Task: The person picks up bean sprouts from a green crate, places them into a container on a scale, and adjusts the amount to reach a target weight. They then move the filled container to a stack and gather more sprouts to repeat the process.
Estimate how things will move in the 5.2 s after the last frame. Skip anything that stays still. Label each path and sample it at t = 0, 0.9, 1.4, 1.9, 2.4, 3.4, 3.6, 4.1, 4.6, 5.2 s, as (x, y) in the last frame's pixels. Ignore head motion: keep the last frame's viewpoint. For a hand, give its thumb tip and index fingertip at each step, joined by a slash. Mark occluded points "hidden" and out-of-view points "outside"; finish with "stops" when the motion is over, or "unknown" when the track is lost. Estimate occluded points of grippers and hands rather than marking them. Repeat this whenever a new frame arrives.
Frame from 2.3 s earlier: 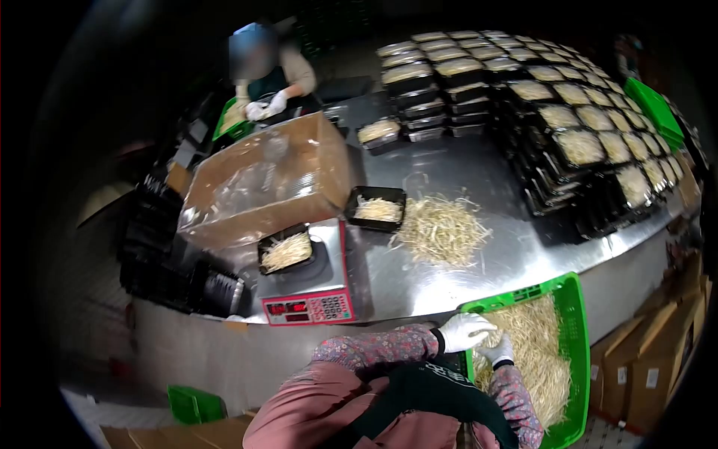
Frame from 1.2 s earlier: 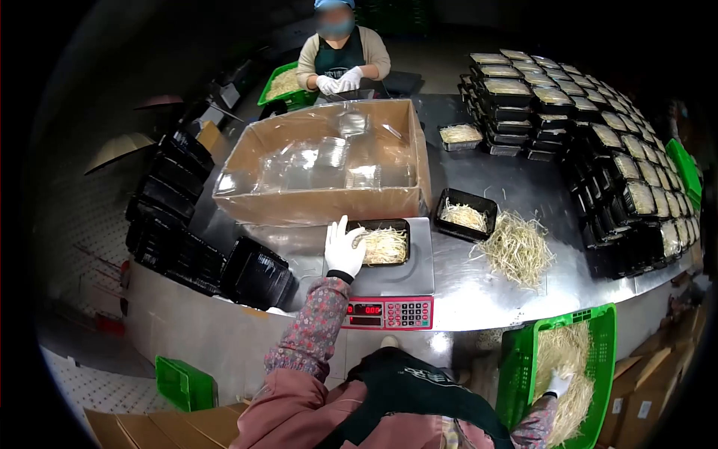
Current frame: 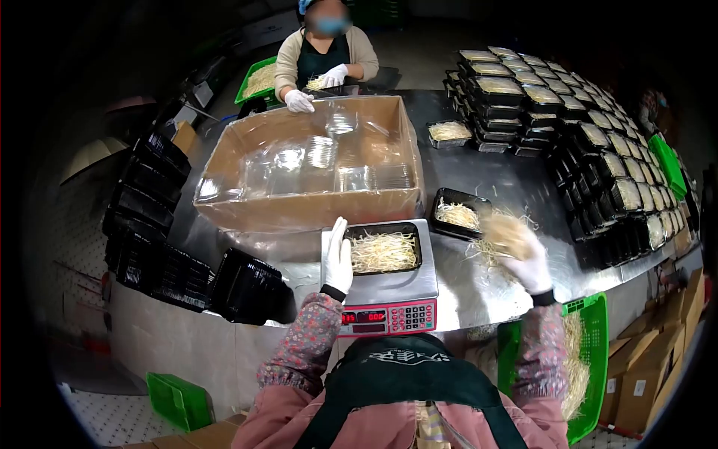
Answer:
handful of bean sprouts: (504, 236) (389, 245) (389, 245) (389, 245) (389, 245) (389, 245) (389, 245) (389, 245) (389, 245) hidden
pinch of bean sprouts: hidden hidden hidden (415, 233) (458, 179) hidden hidden hidden hidden hidden
left hand: (347, 239)/(345, 224) (365, 245)/(359, 222) (374, 273)/(360, 223) (396, 258)/(387, 227) (386, 270)/(369, 223) (387, 266)/(378, 227) (391, 255)/(386, 229) (363, 259)/(359, 222) (382, 263)/(371, 227) (393, 250)/(387, 229)
right hand: (500, 258)/(508, 223) (396, 254)/(383, 212) (416, 246)/(408, 193) (419, 234)/(422, 233) (469, 183)/(468, 178) (423, 252)/(418, 231) (425, 242)/(426, 240) (392, 245)/(393, 238) (403, 252)/(386, 211) (379, 241)/(389, 225)

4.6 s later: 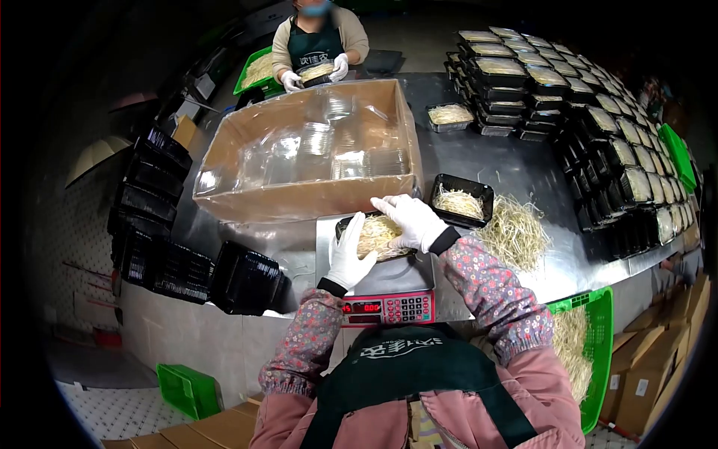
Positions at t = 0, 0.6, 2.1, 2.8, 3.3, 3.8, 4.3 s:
clear plastic lid: hidden hidden (326, 210) (279, 244) (288, 225) (311, 233) (376, 236)
left hand: (374, 254)/(361, 217) (386, 240)/(381, 218) (278, 232)/(276, 216) (265, 269)/(258, 255) (273, 267)/(264, 250) (308, 265)/(281, 241) (340, 223)/(338, 218)
right hand: (395, 243)/(376, 200) (371, 231)/(383, 213) (381, 216)/(360, 191) (384, 235)/(379, 204) (438, 242)/(440, 239) (442, 205)/(445, 180) (402, 207)/(411, 207)

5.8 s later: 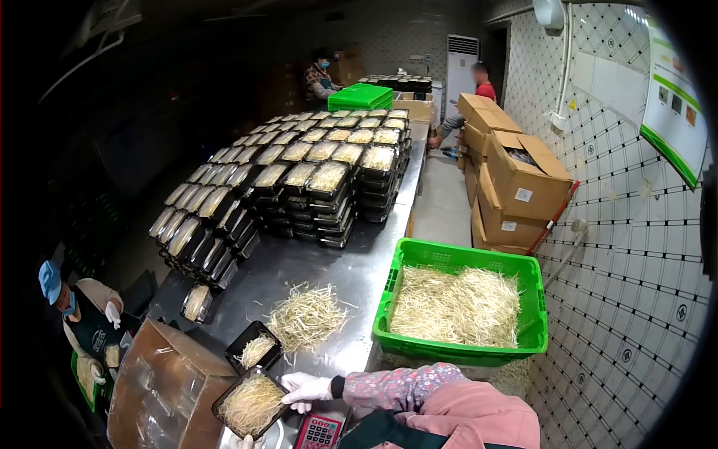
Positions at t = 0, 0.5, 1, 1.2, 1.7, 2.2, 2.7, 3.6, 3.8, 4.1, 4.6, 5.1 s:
black plastic tray of bean sprouts: (251, 405) (332, 288) (370, 234) (364, 235) stops
black plastic tray of bean sprouts: (254, 349) (254, 349) (254, 349) (254, 349) (254, 349) (254, 349) (254, 349) (254, 349) (252, 348) (251, 345) (254, 426) (253, 429)
clear plastic lid: (251, 405) (332, 288) (369, 233) stops
handful of bean sprouts: hidden hidden hidden hidden hidden hidden hidden (414, 311) (428, 313) (424, 291) (243, 420) (246, 415)
left hand: (250, 434)/(245, 429) (257, 391)/(249, 380) (253, 406)/(249, 400) (259, 399)/(254, 393) (243, 401)/(223, 405) (288, 369)/(276, 361) (336, 337)/(322, 328) (246, 366)/(240, 378) (241, 365)/(234, 373) (241, 370)/(231, 368) outside (245, 440)/(228, 435)
right hand: (282, 401)/(291, 391) (356, 291)/(356, 290) (378, 240)/(377, 243) (374, 244)/(381, 242) (455, 266)/(459, 258) (502, 306)/(511, 296) (416, 341)/(421, 307) (418, 321)/(421, 310) (429, 325)/(430, 315) (425, 302)/(423, 288) (258, 410)/(238, 400) (254, 439)/(243, 432)

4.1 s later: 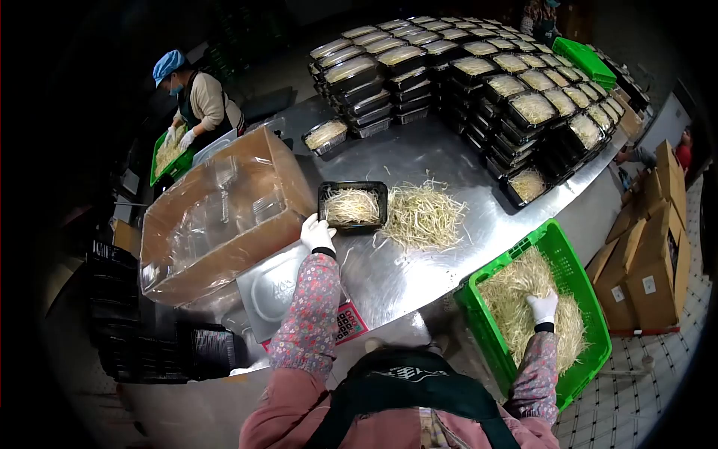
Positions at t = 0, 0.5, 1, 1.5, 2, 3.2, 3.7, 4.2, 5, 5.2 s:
black plastic tray of bean sprouts: (352, 205) (293, 279) (289, 282) stops
handful of bean sprouts: (535, 286) (258, 292) (271, 281) (266, 279) (263, 287) stops
pinch of bean sprouts: hidden hidden hidden hidden hidden (295, 209) (282, 270) hidden hidden hidden
pinch of bean sprouts: hidden hidden hidden hidden hidden hidden hidden (339, 216) (300, 234) (262, 242)
left hand: (324, 222)/(316, 214) (270, 310)/(265, 301) (272, 290)/(260, 274) (275, 291)/(261, 274) (275, 282)/(266, 272) (230, 324)/(226, 313) (274, 291)/(263, 277) (257, 287)/(232, 274) (296, 290)/(270, 263) (282, 298)/(247, 269)
right hand: (527, 296)/(535, 283) (310, 277)/(299, 255) (282, 292)/(277, 280) (281, 294)/(275, 278) (311, 269)/(302, 254) (313, 205)/(309, 200) (287, 270)/(282, 263) (352, 232)/(341, 202) (311, 228)/(311, 225) (277, 235)/(275, 232)

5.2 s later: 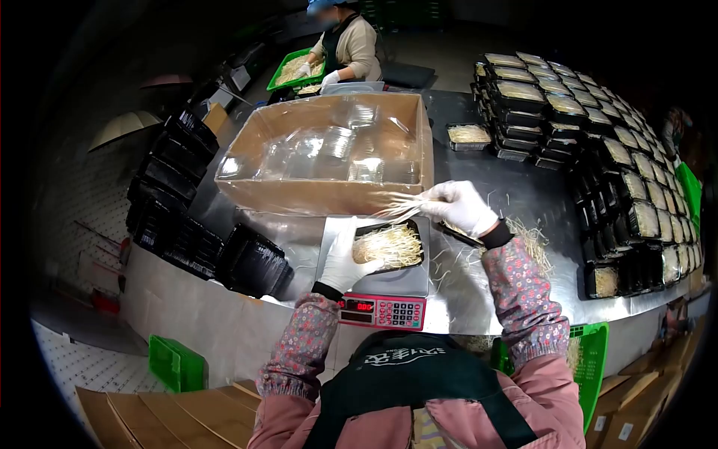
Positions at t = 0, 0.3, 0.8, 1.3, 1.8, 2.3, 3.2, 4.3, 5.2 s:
black plastic tray of bean sprouts: (384, 246) (382, 249) (382, 246) (342, 243) (378, 242) (389, 248) stops
clear plastic lid: hidden hidden hidden hidden hidden hidden hidden (387, 164) (351, 219)
pinch of bean sprouts: (402, 205) (383, 234) hidden hidden hidden hidden hidden hidden hidden
left hand: (382, 264)/(363, 219) (359, 278)/(329, 239) (386, 262)/(378, 232) (348, 258)/(331, 232) (386, 258)/(373, 230) (391, 241)/(382, 227) (389, 243)/(388, 227) (287, 292)/(287, 282) (317, 250)/(306, 225)
right hand: (422, 207)/(419, 203) (390, 242)/(387, 231) (375, 247)/(383, 228) (393, 276)/(391, 251) (398, 253)/(402, 252) (412, 222)/(412, 226) (325, 101)/(314, 62) (393, 159)/(398, 158) (401, 233)/(374, 203)

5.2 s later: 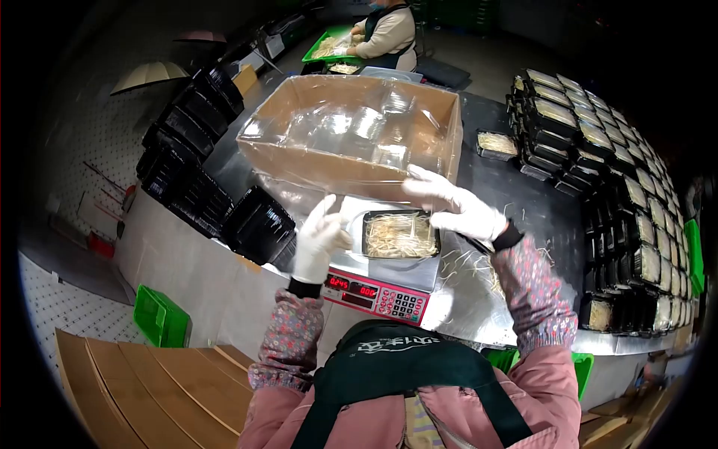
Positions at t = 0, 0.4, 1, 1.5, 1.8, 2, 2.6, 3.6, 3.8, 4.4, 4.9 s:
clear plastic lid: (381, 200) (401, 233) (401, 237) (402, 239) (402, 240) (403, 241) (404, 240) (404, 234) (403, 233) (393, 235) (402, 232)
left hand: (338, 225)/(330, 198) (363, 218)/(362, 210) (368, 223)/(370, 219) (369, 246)/(366, 243) (364, 225)/(365, 227) (366, 231)/(367, 230) (373, 262)/(372, 264) (372, 253)/(371, 256) (362, 250)/(366, 255) (391, 252)/(410, 270) (394, 254)/(407, 265)
right hand: (431, 223)/(410, 188) (430, 211)/(433, 198) (423, 214)/(425, 217) (433, 245)/(440, 247) (435, 246)/(441, 243) (436, 246)/(442, 244) (438, 251)/(442, 251) (438, 248)/(444, 250) (436, 249)/(442, 251) (384, 209)/(392, 189) (371, 207)/(378, 212)

